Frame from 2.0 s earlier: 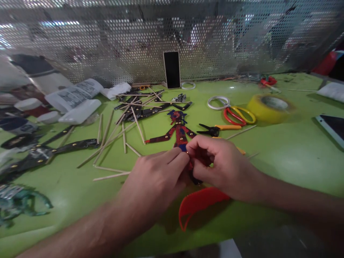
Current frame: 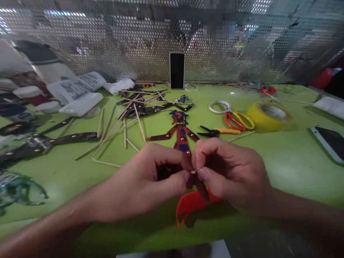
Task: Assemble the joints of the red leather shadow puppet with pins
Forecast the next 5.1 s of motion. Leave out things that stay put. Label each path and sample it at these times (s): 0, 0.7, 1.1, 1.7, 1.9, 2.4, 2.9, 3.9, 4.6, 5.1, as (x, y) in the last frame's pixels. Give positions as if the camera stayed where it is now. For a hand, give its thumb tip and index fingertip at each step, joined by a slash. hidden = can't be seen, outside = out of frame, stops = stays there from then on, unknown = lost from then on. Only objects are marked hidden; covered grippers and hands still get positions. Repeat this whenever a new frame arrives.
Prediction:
long thin wooden stick: (193, 172) (193, 172) (193, 173) (193, 172) (193, 172) (194, 172) (193, 169) (115, 183) (198, 167) (197, 164)
left hand: (194, 175)/(184, 192) (194, 177)/(187, 192) (194, 176)/(187, 193) (194, 176)/(185, 193) (194, 177)/(184, 193) (192, 178)/(186, 194) (180, 172)/(190, 188) (183, 164)/(188, 176) (196, 168)/(190, 194) (192, 165)/(181, 188)
right hand: (196, 174)/(200, 173) (196, 173)/(201, 175) (198, 177)/(205, 178) (196, 175)/(202, 175) (197, 175)/(202, 177) (201, 176)/(207, 180) (201, 167)/(199, 173) (195, 161)/(200, 161) (200, 168)/(206, 170) (199, 167)/(206, 166)

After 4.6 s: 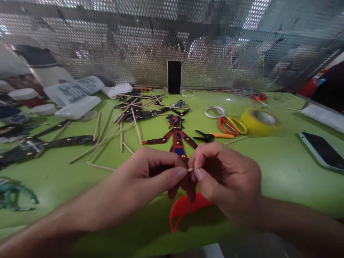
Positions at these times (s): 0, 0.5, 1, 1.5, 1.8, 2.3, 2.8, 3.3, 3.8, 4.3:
long thin wooden stick: (190, 170) (189, 167) (112, 180) (118, 178) (155, 175) (113, 183) (184, 155) (118, 186) (116, 191) (112, 192)
left hand: (188, 171)/(182, 196) (185, 168)/(174, 191) (179, 164)/(186, 173) (177, 159)/(177, 179) (176, 158)/(181, 179) (174, 156)/(185, 162) (178, 157)/(183, 168) (176, 158)/(183, 169) (177, 153)/(183, 159) (176, 155)/(183, 162)
right hand: (192, 171)/(197, 173) (191, 170)/(198, 169) (189, 162)/(198, 161) (190, 164)/(195, 163) (188, 158)/(192, 158) (186, 153)/(192, 154) (185, 156)/(191, 155) (183, 151)/(190, 153) (185, 149)/(191, 149) (185, 150)/(190, 152)

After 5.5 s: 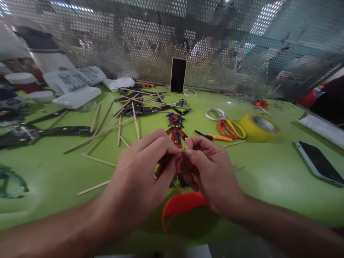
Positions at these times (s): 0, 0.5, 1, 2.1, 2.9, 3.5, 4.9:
long thin wooden stick: (105, 183) (130, 166) (186, 145) (115, 163) (102, 149) (108, 152) (109, 142)
left hand: (175, 153)/(182, 159) (181, 152)/(184, 156) (179, 147)/(175, 163) (177, 152)/(179, 153) (171, 150)/(172, 155) (175, 154)/(176, 158) (173, 161)/(168, 173)
right hand: (183, 152)/(189, 154) (187, 143)/(194, 147) (189, 144)/(195, 146) (187, 143)/(194, 146) (187, 148)/(184, 158) (188, 152)/(189, 166) (185, 162)/(201, 166)

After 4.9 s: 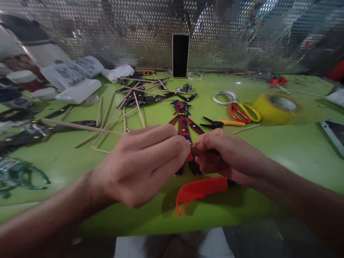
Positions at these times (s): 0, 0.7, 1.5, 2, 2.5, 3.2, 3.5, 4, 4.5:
long thin wooden stick: (114, 133) (126, 132) (121, 141) (122, 137) (104, 143) (111, 139) (113, 137) (122, 141) (119, 147)
black pliers with orange handles: (218, 124) (218, 124) (218, 124) (218, 124) (224, 128) (218, 136) (218, 143) (224, 134) (221, 132)
left hand: (185, 150)/(180, 162) (184, 146)/(180, 152) (185, 147)/(182, 155) (180, 140)/(187, 141) (178, 133)/(187, 134) (176, 137)/(186, 139) (174, 139)/(187, 139) (182, 139)/(185, 144) (180, 140)/(188, 143)
right hand: (196, 150)/(215, 154) (197, 151)/(210, 161) (192, 147)/(212, 153) (194, 130)/(202, 147) (227, 136)/(227, 124) (220, 140)/(208, 128) (217, 145)/(206, 131) (228, 134)/(220, 124) (224, 135)/(217, 122)

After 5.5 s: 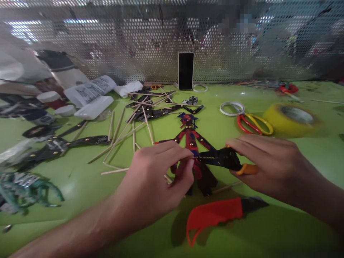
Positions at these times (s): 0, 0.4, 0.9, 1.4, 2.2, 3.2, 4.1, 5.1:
long thin wooden stick: (124, 171) (128, 169) (131, 166) (191, 160) (125, 168) (131, 167) (115, 172) (190, 160)
black pliers with orange handles: (228, 159) (231, 162) (227, 161) (225, 157) (221, 155) (221, 162) (221, 161) (222, 157)
left hand: (189, 160)/(195, 164) (189, 163)/(196, 168) (188, 163)/(193, 157) (185, 160)/(182, 177) (188, 158)/(186, 164) (185, 168)/(186, 163) (185, 164)/(180, 178) (184, 164)/(180, 175)
right hand: (234, 161)/(226, 150) (242, 162)/(232, 161) (226, 164)/(229, 167) (245, 158)/(231, 155) (223, 160)/(226, 157) (231, 166)/(211, 153) (240, 164)/(213, 149) (241, 159)/(215, 146)

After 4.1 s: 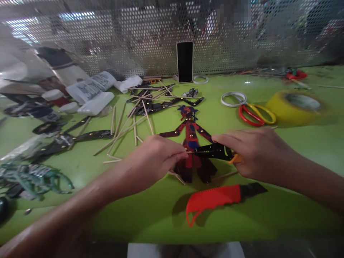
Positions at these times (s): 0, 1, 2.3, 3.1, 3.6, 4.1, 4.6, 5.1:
long thin wooden stick: (118, 161) (190, 150) (135, 150) (172, 151) (193, 152) (186, 155) (133, 153) (189, 150)
left hand: (185, 153)/(180, 167) (184, 153)/(181, 165) (186, 152)/(184, 152) (186, 148)/(193, 151) (191, 155)/(193, 160) (184, 156)/(179, 173) (185, 153)/(183, 160) (183, 150)/(172, 164)
right hand: (241, 153)/(213, 140) (242, 148)/(216, 136) (238, 157)/(211, 146) (240, 146)/(216, 133) (239, 151)/(213, 138) (240, 151)/(215, 141) (241, 156)/(215, 143) (239, 144)/(218, 138)

